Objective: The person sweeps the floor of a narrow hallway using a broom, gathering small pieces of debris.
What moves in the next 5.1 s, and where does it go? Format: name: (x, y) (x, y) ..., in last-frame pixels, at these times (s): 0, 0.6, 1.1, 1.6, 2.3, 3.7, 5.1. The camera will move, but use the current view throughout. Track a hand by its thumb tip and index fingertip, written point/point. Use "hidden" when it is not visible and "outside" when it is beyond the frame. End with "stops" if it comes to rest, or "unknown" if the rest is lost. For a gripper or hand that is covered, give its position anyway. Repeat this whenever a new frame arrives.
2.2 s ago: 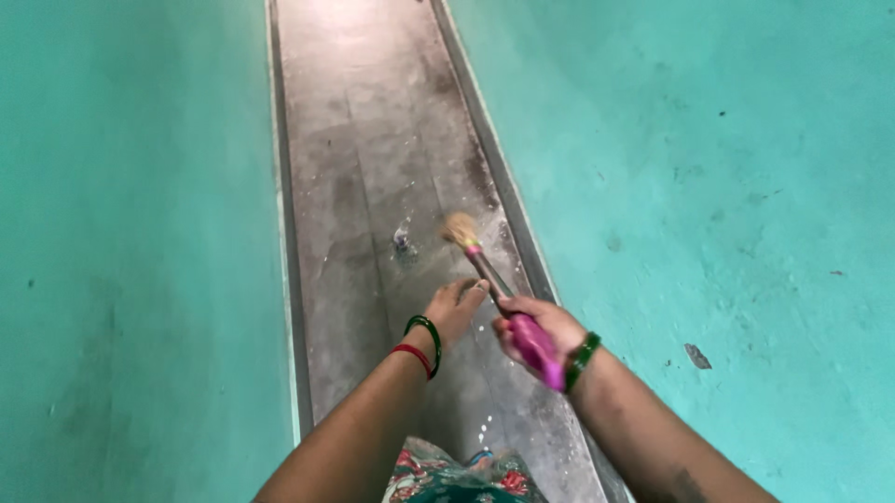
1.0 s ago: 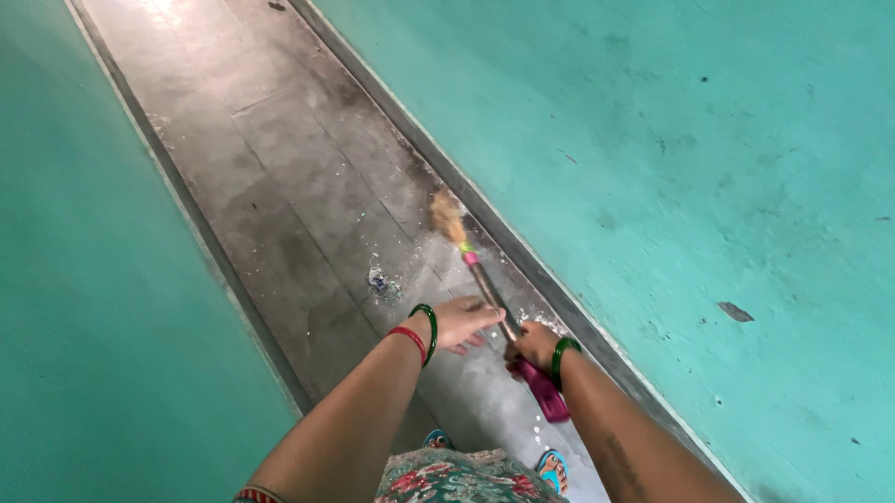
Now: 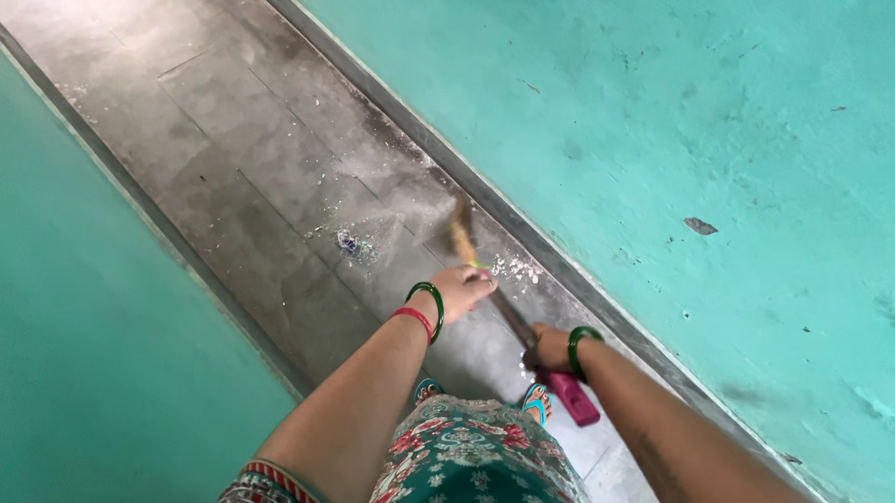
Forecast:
grass broom with pink handle: (505, 309) (519, 298) (473, 272) (508, 254) (481, 264) (435, 217) (490, 216)
purple and white clump of debris: (348, 243) (348, 243) (348, 243) (348, 243) (330, 256) (299, 254) (299, 254)
left hand: (494, 284)/(483, 283) (484, 292)/(475, 291) (487, 279)/(477, 282) (489, 265)/(476, 267) (516, 243)/(505, 252) (405, 200)/(423, 215) (487, 215)/(478, 224)
right hand: (524, 363)/(527, 346) (527, 346)/(531, 331) (514, 326)/(512, 292) (537, 289)/(537, 275) (544, 296)/(522, 275) (423, 194)/(418, 200) (491, 215)/(494, 229)

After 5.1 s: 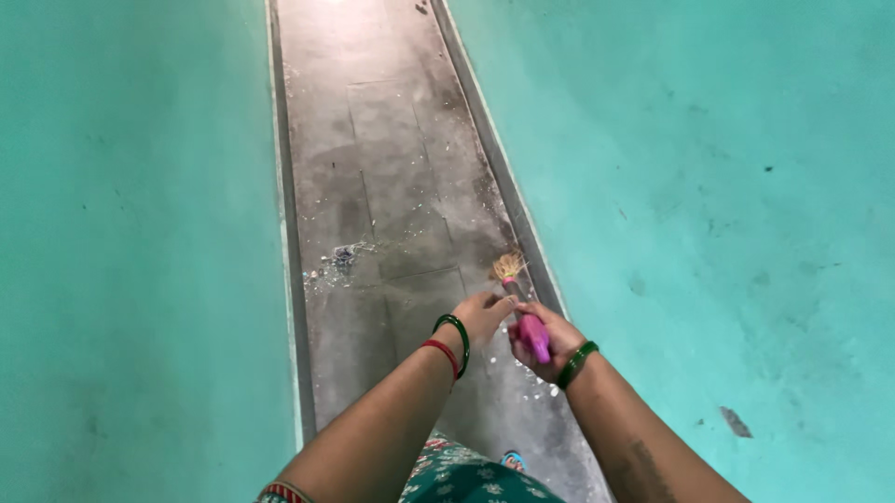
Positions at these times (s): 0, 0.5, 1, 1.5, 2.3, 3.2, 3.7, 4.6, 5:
grass broom with pink handle: (520, 305) (509, 276) (499, 358) (578, 305) (563, 288) (514, 294) (531, 245) (514, 244) (529, 245)
left hand: (516, 299)/(506, 305) (551, 295)/(540, 296) (555, 337)/(554, 347) (597, 334)/(586, 340) (578, 318)/(570, 325) (543, 264)/(541, 275) (533, 253)/(530, 264) (504, 241)/(498, 253) (503, 238)/(498, 251)
right hand: (522, 304)/(517, 317) (540, 300)/(537, 310) (571, 389)/(544, 371) (618, 347)/(614, 338) (605, 329)/(602, 317) (575, 321)/(558, 301) (556, 280)/(555, 280) (519, 274)/(519, 277) (527, 256)/(527, 261)

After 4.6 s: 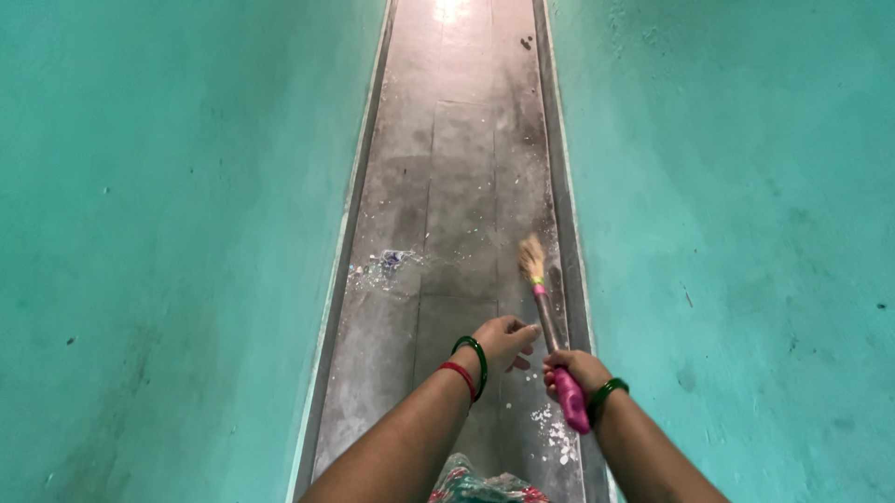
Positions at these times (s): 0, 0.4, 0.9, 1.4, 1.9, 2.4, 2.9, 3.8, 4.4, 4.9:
grass broom with pink handle: (548, 326) (564, 330) (591, 309) (557, 299) (514, 338) (518, 332) (534, 320) (535, 303) (502, 282) (498, 286)
left hand: (538, 327)/(529, 336) (538, 322)/(530, 332) (566, 315)/(556, 322) (560, 307)/(554, 317) (525, 306)/(523, 315) (495, 337)/(494, 345) (515, 345)/(512, 353) (520, 331)/(515, 339) (428, 308)/(424, 310) (428, 302)/(426, 307)
right hand: (547, 359)/(547, 362) (559, 341)/(558, 346) (591, 327)/(593, 330) (573, 317)/(577, 320) (571, 362)/(549, 340) (559, 377)/(549, 350) (552, 368)/(556, 355) (614, 334)/(606, 318) (557, 281)/(567, 280) (559, 276)/(563, 264)

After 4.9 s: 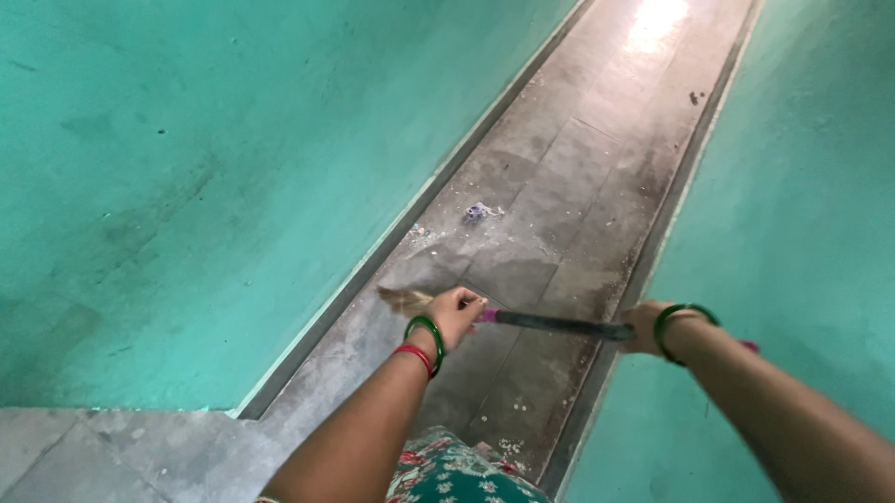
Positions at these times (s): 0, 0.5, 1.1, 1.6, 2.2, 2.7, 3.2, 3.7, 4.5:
grass broom with pink handle: (557, 326) (560, 286) (550, 254) (541, 256) (500, 298) (532, 299) (568, 339) (560, 369) (612, 377)
left hand: (484, 303)/(479, 307) (492, 300)/(486, 304) (444, 284)/(440, 284) (473, 288)/(467, 286) (485, 284)/(480, 282) (503, 301)/(496, 300) (498, 320)/(490, 318) (508, 336)/(497, 331) (537, 371)/(527, 363)
right hand: (624, 348)/(634, 340) (630, 311)/(634, 299) (601, 282)/(610, 279) (587, 275)/(603, 271) (523, 337)/(535, 350) (556, 355)/(567, 369) (574, 394)/(592, 408) (590, 428)/(606, 434) (618, 426)/(612, 441)

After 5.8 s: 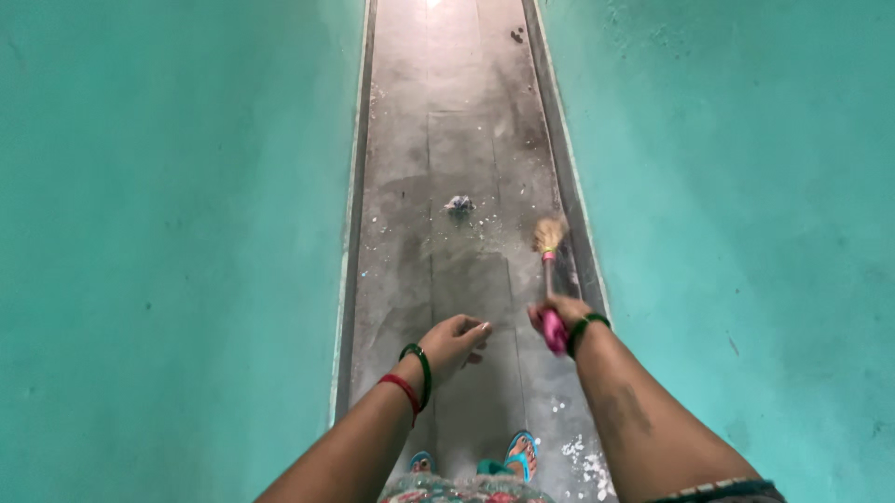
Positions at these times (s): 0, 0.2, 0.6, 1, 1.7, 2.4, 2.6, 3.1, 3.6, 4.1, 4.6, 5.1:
grass broom with pink handle: (550, 284) (562, 295) (579, 332) (587, 333) (570, 335) (578, 332) (603, 347) (593, 324) (598, 328) (579, 239) (546, 252) (569, 206)
left hand: (489, 329)/(486, 332) (496, 329)/(494, 335) (518, 338)/(514, 343) (514, 339)/(512, 344) (524, 339)/(518, 344) (509, 336)/(505, 342) (496, 339)/(493, 346) (511, 337)/(512, 343) (531, 306)/(525, 312) (520, 273)/(517, 276) (496, 246)/(492, 247) (450, 231)/(452, 231)
right hand: (540, 305)/(537, 309) (556, 338)/(555, 341) (580, 371)/(584, 374) (589, 372)/(595, 379) (588, 390)/(590, 378) (589, 376)/(592, 378) (596, 374)/(600, 379) (640, 380)/(638, 364) (686, 344)/(677, 332) (656, 256)/(651, 250) (602, 248)/(599, 231) (618, 224)/(618, 212)

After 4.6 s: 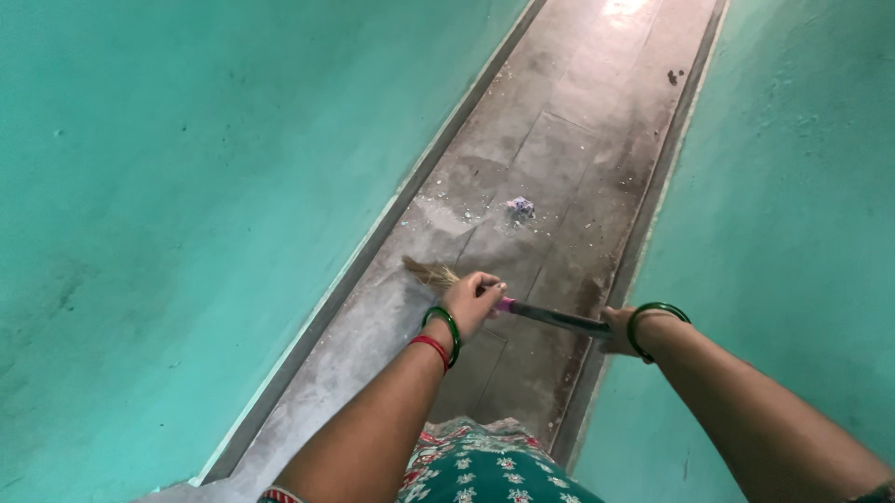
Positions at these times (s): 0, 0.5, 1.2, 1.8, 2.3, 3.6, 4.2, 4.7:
grass broom with pink handle: (552, 317) (601, 286) (582, 253) (489, 262) (537, 207) (483, 201) (511, 197) (487, 174)
left hand: (502, 286)/(501, 285) (466, 250)/(469, 251) (433, 235)/(439, 236) (389, 211)/(397, 213) (376, 198)/(383, 200) (381, 163)/(389, 164) (391, 157)/(397, 161) (441, 135)/(444, 137)
right hand: (608, 345)/(615, 326) (639, 330)/(647, 319) (619, 293)/(627, 279) (534, 272)/(528, 255) (589, 222)/(584, 207) (497, 224)/(505, 231) (527, 229)/(537, 227) (491, 185)/(495, 204)

